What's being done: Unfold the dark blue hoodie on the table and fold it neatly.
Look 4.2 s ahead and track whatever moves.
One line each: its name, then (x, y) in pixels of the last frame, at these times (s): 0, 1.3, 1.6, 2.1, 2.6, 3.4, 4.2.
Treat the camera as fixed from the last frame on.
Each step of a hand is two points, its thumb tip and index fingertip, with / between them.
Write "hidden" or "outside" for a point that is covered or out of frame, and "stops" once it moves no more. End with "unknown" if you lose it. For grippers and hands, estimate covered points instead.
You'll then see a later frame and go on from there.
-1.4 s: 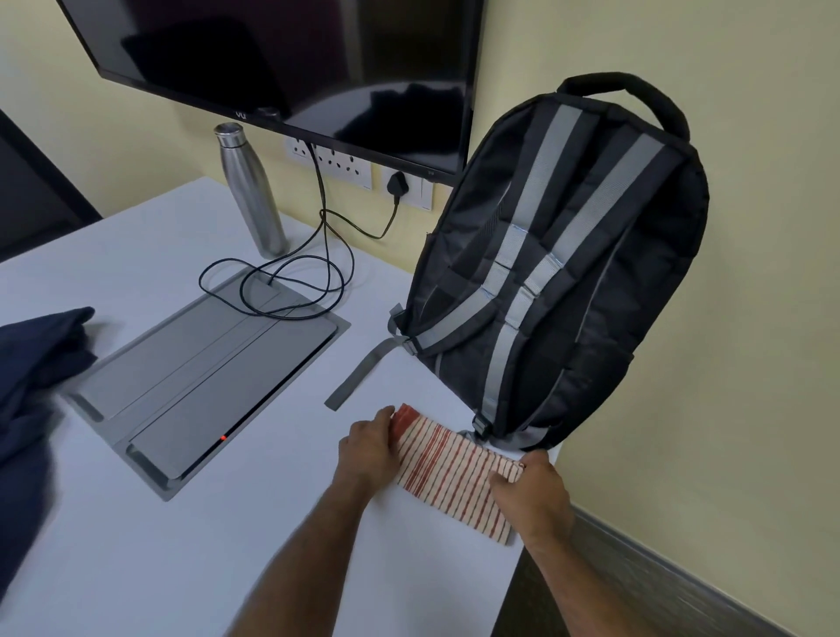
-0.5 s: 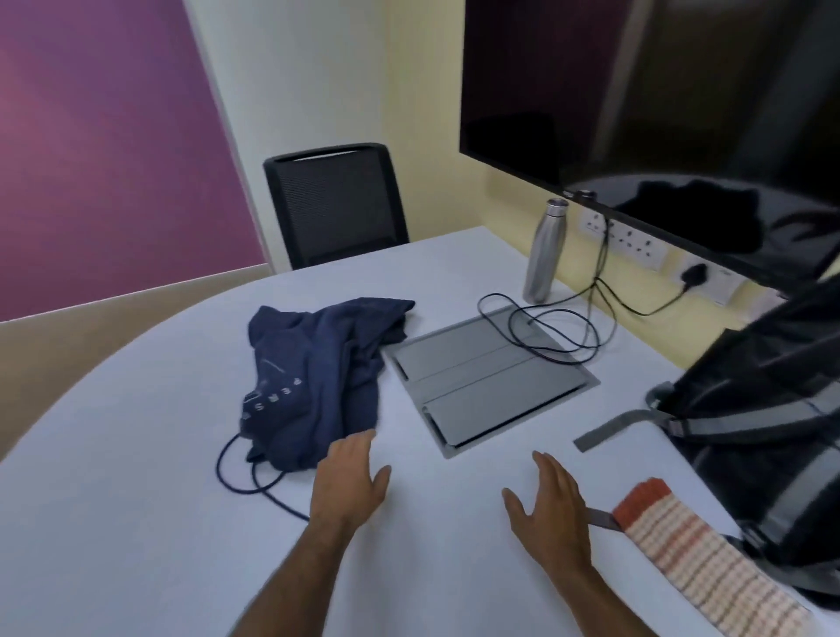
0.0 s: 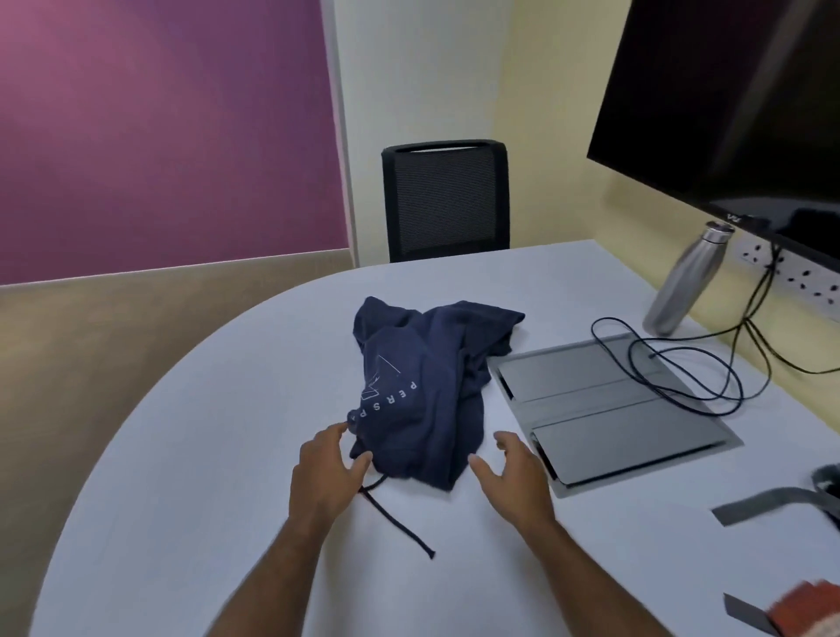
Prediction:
dark blue hoodie: (423, 384) (432, 409) (417, 445) (422, 449) (432, 446) (409, 407) (388, 428)
left hand: (370, 451)/(348, 427) (326, 266)/(325, 291) (347, 324)/(345, 337) (441, 463)/(420, 442) (421, 448)/(415, 448) (153, 381)/(149, 386) (422, 467)/(417, 446)
right hand: (468, 456)/(491, 436) (464, 254)/(489, 291) (450, 316)/(465, 334) (458, 460)/(492, 427) (489, 463)/(497, 469) (686, 319)/(685, 277) (526, 330)/(515, 331)

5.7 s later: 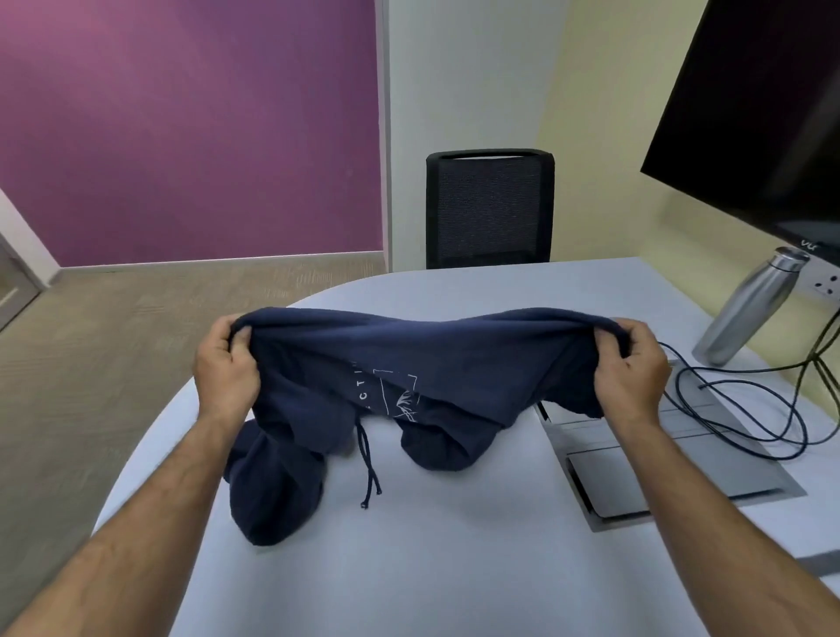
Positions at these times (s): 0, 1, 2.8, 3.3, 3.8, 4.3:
dark blue hoodie: (413, 374) (416, 499) (390, 482) (403, 525) (410, 505) (423, 477)
left hand: (242, 331)/(256, 325) (308, 482)/(285, 510) (464, 509)/(454, 507) (435, 461)/(438, 453) (369, 381)/(345, 372) (339, 355)/(324, 345)
right hand: (604, 329)/(601, 326) (531, 530)/(552, 554) (456, 367)/(453, 357) (501, 475)/(468, 452) (515, 447)/(508, 436) (570, 366)/(570, 367)

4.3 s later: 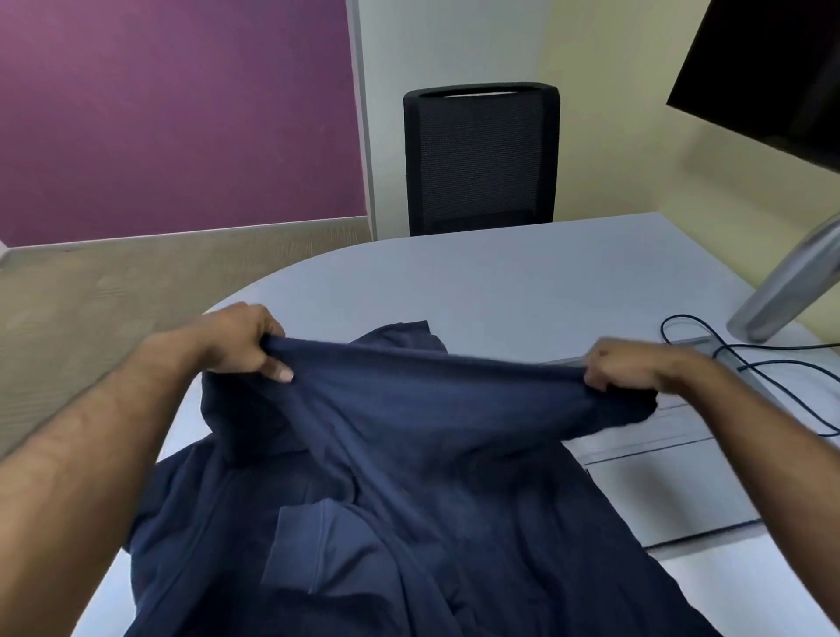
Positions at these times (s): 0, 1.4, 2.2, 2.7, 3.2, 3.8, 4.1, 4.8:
dark blue hoodie: (413, 479) (437, 464) (432, 491) (449, 492) (449, 492) (437, 463) (480, 457) (482, 461)
left hand: (289, 361)/(267, 349) outside outside/(311, 615) (267, 636)/(244, 609) (114, 545)/(68, 567) (109, 508)/(96, 514) (317, 580)/(327, 557) (289, 619)/(311, 503)
right hand: (595, 366)/(595, 366) outside/(634, 623) outside/(676, 607) outside (382, 518)/(399, 489) (227, 479)/(207, 474) (347, 487)/(372, 492) (347, 520)/(370, 536)

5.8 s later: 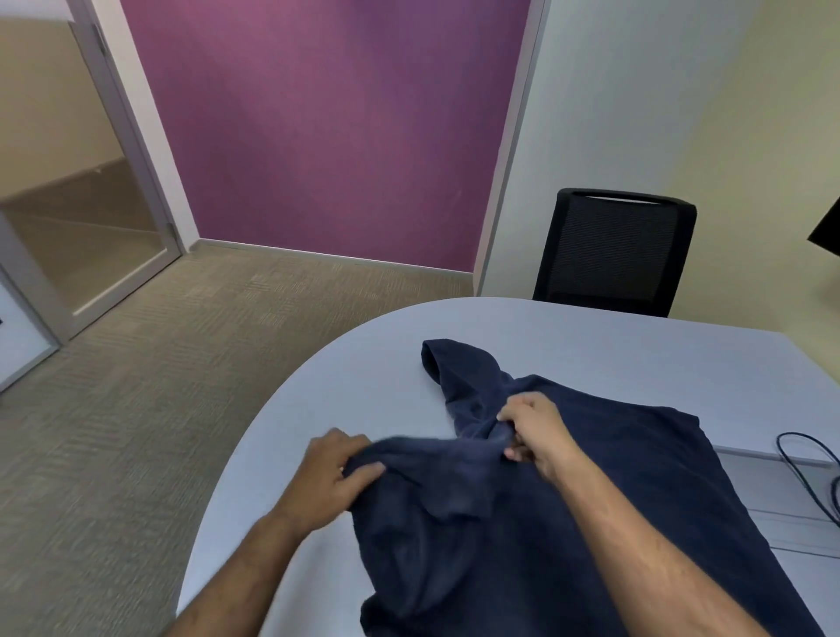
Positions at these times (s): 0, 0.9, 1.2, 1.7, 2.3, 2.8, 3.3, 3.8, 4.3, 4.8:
dark blue hoodie: (564, 506) (490, 502) (489, 503) (503, 476) (503, 473) (499, 480) (504, 465) (503, 491) stops
left hand: (373, 462)/(360, 471) (311, 527)/(313, 479) (301, 475)/(265, 483) (472, 427)/(462, 396) (497, 434)/(488, 412) (463, 357)/(426, 337) (449, 312)/(442, 311) (502, 435)/(499, 395) (503, 425)/(495, 379) (491, 475)/(472, 422)
right hand: (499, 418)/(502, 416) (430, 476)/(442, 450) (517, 522)/(532, 495) (572, 433)/(584, 417) (538, 419)/(545, 411) (543, 417)/(551, 406) (584, 347)/(592, 336) (589, 427)/(610, 418) (588, 419)/(625, 401) (598, 502)/(626, 468)

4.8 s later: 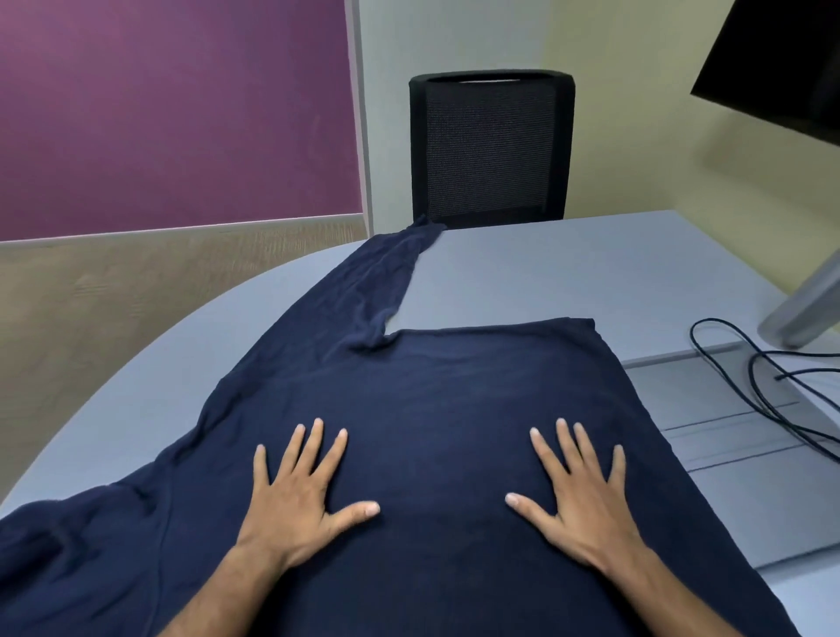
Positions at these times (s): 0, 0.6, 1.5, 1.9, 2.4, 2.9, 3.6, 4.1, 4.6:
dark blue hoodie: (420, 473) (420, 473) (424, 584) (411, 632) (411, 632) (431, 617) (429, 519) (434, 488) (405, 494)
left hand: (371, 512)/(341, 432) outside/(269, 551) outside outside outside outside (352, 593)/(389, 571) (362, 538)/(369, 525) (336, 547)/(337, 526)
right hand: (517, 495)/(545, 430) outside/(619, 555) outside outside outside outside (779, 520)/(740, 518) (708, 471)/(675, 461) (658, 527)/(648, 500)

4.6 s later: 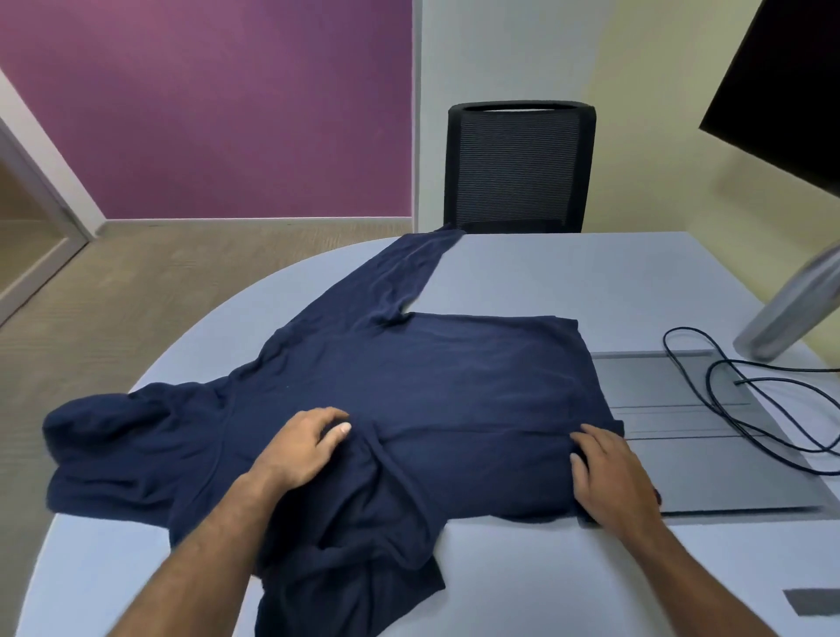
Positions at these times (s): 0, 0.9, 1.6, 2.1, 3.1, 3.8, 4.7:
dark blue hoodie: (394, 414) (373, 416) (368, 410) (376, 406) (357, 415) (367, 410) (380, 410)
left hand: (339, 428)/(342, 420) (266, 466)/(243, 484) (223, 484)/(234, 474) (233, 461)/(211, 459) (224, 465)/(226, 476) (390, 431)/(414, 391) (389, 396)/(385, 381)
right hand: (579, 464)/(577, 447) (526, 491)/(541, 453) (403, 485)/(397, 472) (424, 404)/(446, 387) (504, 440)/(496, 435) (567, 522)/(552, 506) (593, 435)/(582, 402)

